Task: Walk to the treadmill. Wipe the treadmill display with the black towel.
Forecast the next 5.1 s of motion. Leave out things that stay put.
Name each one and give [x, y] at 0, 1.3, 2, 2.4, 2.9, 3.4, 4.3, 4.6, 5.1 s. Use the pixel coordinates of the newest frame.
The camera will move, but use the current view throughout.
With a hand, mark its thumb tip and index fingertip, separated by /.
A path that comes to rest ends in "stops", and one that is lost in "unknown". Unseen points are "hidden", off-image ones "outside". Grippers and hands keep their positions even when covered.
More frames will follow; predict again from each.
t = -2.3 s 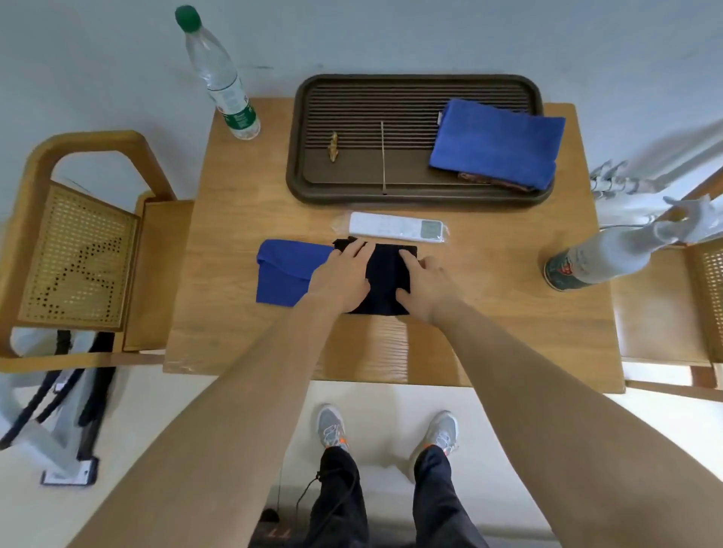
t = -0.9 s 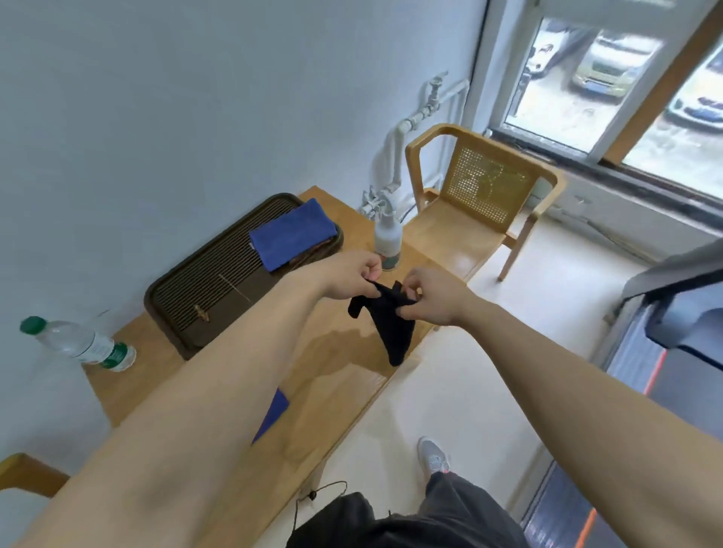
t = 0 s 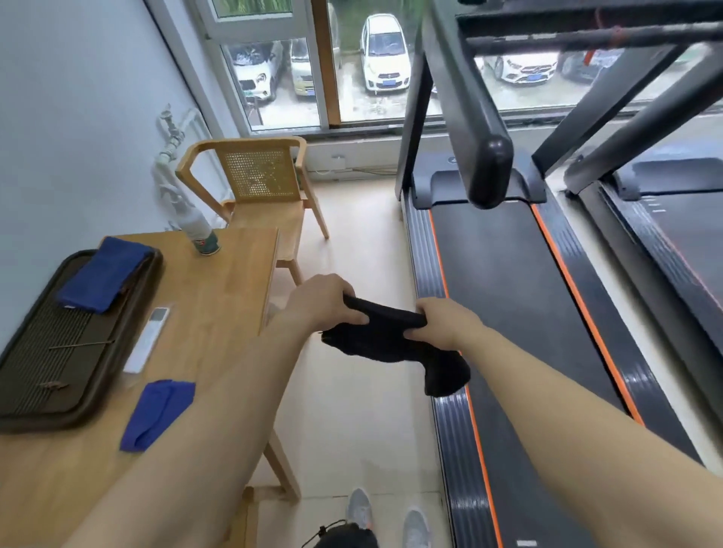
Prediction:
black towel: [390, 339] outside [684, 97] outside outside outside outside outside outside
left hand: [369, 317]/[352, 314] outside [649, 46]/[633, 41] outside outside outside outside outside outside
right hand: [406, 334]/[420, 326] outside outside outside outside outside outside outside outside

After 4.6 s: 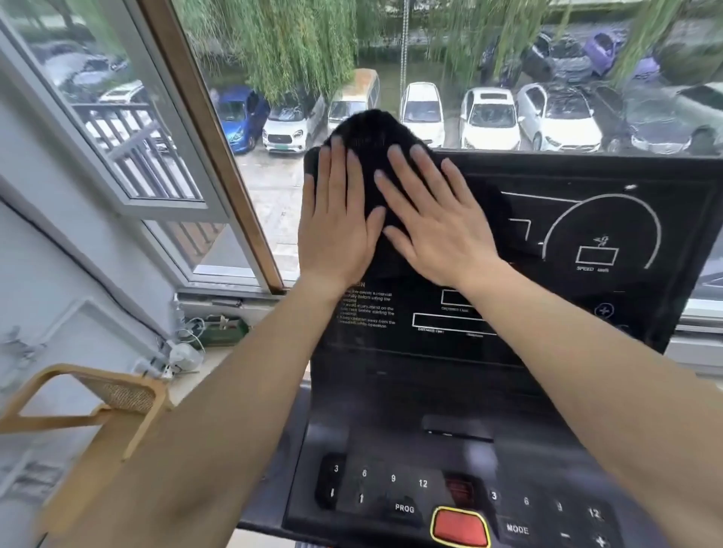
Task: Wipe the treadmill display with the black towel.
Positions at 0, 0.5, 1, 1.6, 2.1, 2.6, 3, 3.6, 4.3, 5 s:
black towel: [373, 186] [389, 272] [449, 325] [491, 325] [613, 294] [656, 219] [596, 244] [497, 395] [450, 412] [437, 412]
left hand: [374, 205]/[343, 159] [387, 279]/[364, 236] [440, 338]/[434, 294] [472, 339]/[477, 295] [595, 308]/[613, 259] [628, 240]/[642, 181] [578, 250]/[581, 199] [469, 401]/[480, 386] [431, 385]/[436, 379] [413, 392]/[427, 379]
right hand: [392, 225]/[389, 171] [402, 296]/[393, 249] [456, 350]/[456, 306] [493, 354]/[505, 308] [596, 317]/[633, 278] [637, 253]/[689, 208] [591, 256]/[622, 205] [513, 402]/[517, 370] [472, 390]/[466, 379] [457, 401]/[452, 383]

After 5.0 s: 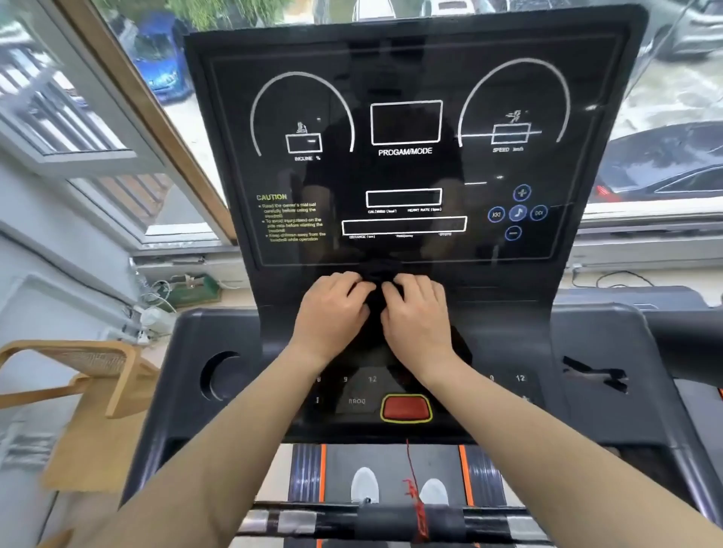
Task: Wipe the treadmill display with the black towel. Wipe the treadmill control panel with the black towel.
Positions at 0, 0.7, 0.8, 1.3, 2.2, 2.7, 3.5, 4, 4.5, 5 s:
black towel: [377, 314] [496, 320] [515, 279] [301, 262] [488, 314] [326, 304] [308, 362] [307, 380] [311, 382] [336, 386]
left hand: [353, 300]/[366, 286] [465, 298]/[483, 276] [476, 266]/[493, 245] [263, 258]/[271, 244] [459, 300]/[449, 292] [248, 292]/[247, 281] [296, 380]/[292, 345] [300, 406]/[299, 368] [301, 419]/[302, 378] [319, 424]/[322, 381]
right hand: [395, 301]/[390, 287] [523, 289]/[519, 273] [545, 258]/[545, 237] [335, 249]/[320, 239] [498, 299]/[508, 290] [349, 290]/[339, 257] [309, 383]/[306, 339] [304, 412]/[312, 363] [300, 428]/[318, 377] [316, 435]/[337, 383]

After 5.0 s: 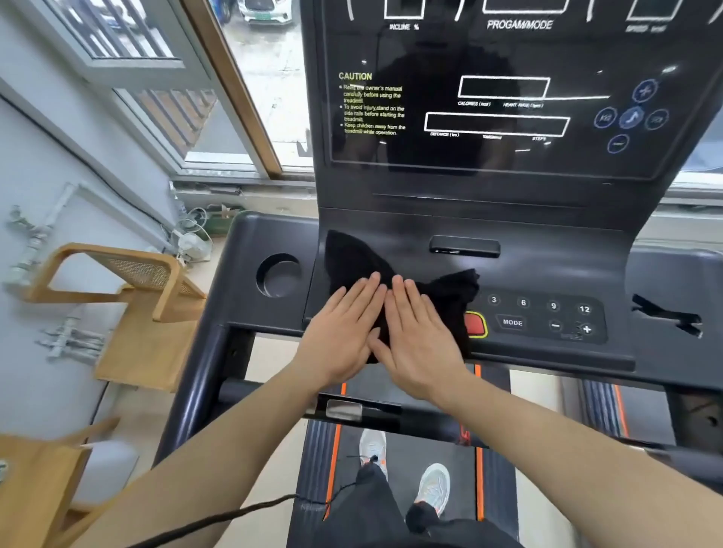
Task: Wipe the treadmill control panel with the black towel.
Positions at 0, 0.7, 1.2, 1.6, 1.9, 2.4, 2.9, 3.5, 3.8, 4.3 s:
black towel: [393, 294] [509, 301] [482, 298] [545, 323] [589, 321] [574, 313] [424, 295] [544, 313] [562, 324] [545, 356]
left hand: [373, 327]/[377, 290] [500, 326]/[493, 283] [482, 313]/[470, 278] [513, 353]/[521, 318] [571, 334]/[583, 296] [554, 319]/[564, 281] [399, 316]/[395, 287] [523, 319]/[533, 284] [533, 356]/[549, 314] [534, 309]/[543, 305]
right hand: [372, 334]/[392, 292] [506, 333]/[507, 285] [485, 324]/[482, 282] [541, 364]/[550, 314] [584, 343]/[599, 302] [566, 319]/[582, 284] [406, 315]/[411, 273] [546, 332]/[549, 286] [552, 364]/[562, 322] [557, 351]/[563, 326]

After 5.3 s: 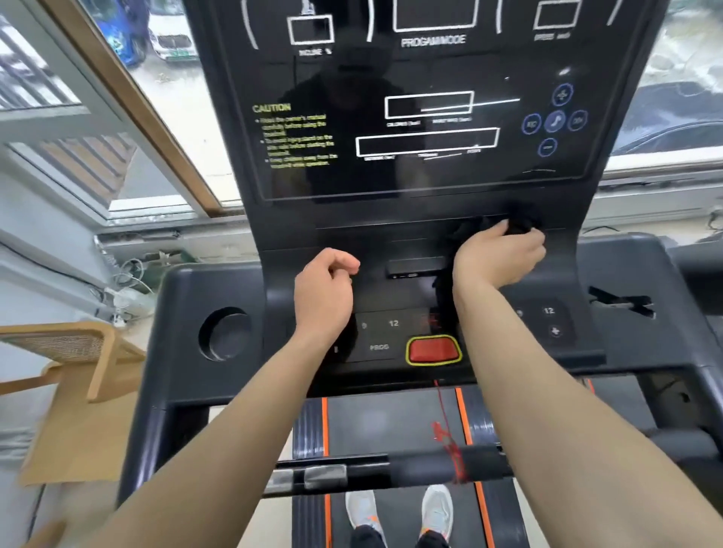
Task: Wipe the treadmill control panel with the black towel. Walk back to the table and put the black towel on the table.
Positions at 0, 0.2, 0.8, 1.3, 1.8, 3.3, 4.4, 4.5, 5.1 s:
black towel: [480, 235] [407, 239] [333, 278] [376, 359] [398, 487] hidden hidden hidden hidden
left hand: [333, 277]/[358, 268] [281, 279]/[305, 270] [274, 293]/[289, 271] [371, 330]/[365, 314] [361, 449]/[366, 449] unknown
right hand: [511, 225]/[529, 230] [425, 232]/[446, 236] [360, 267]/[354, 256] [377, 342]/[376, 328] [393, 437]/[397, 443] unknown

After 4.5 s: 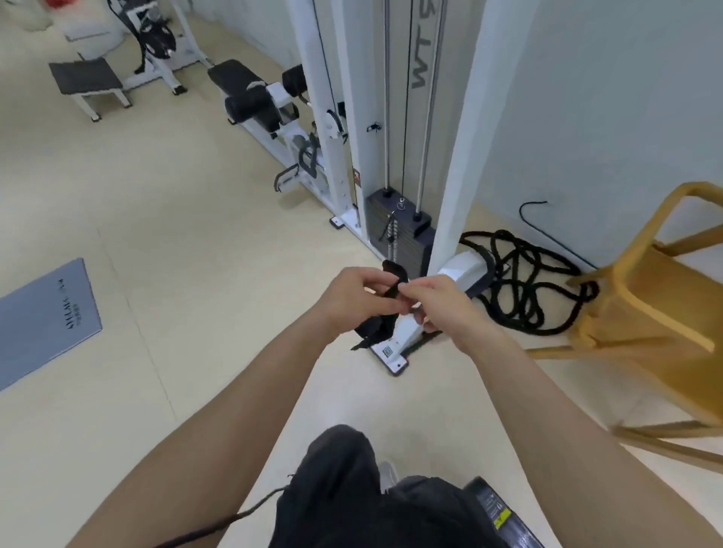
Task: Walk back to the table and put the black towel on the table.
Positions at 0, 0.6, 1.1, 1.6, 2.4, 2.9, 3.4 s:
black towel: [382, 316] [567, 260] outside outside outside outside outside
left hand: [399, 308]/[403, 292] [582, 228]/[608, 229] outside outside outside outside outside
right hand: [400, 291]/[395, 310] [612, 268]/[601, 259] outside outside outside outside outside

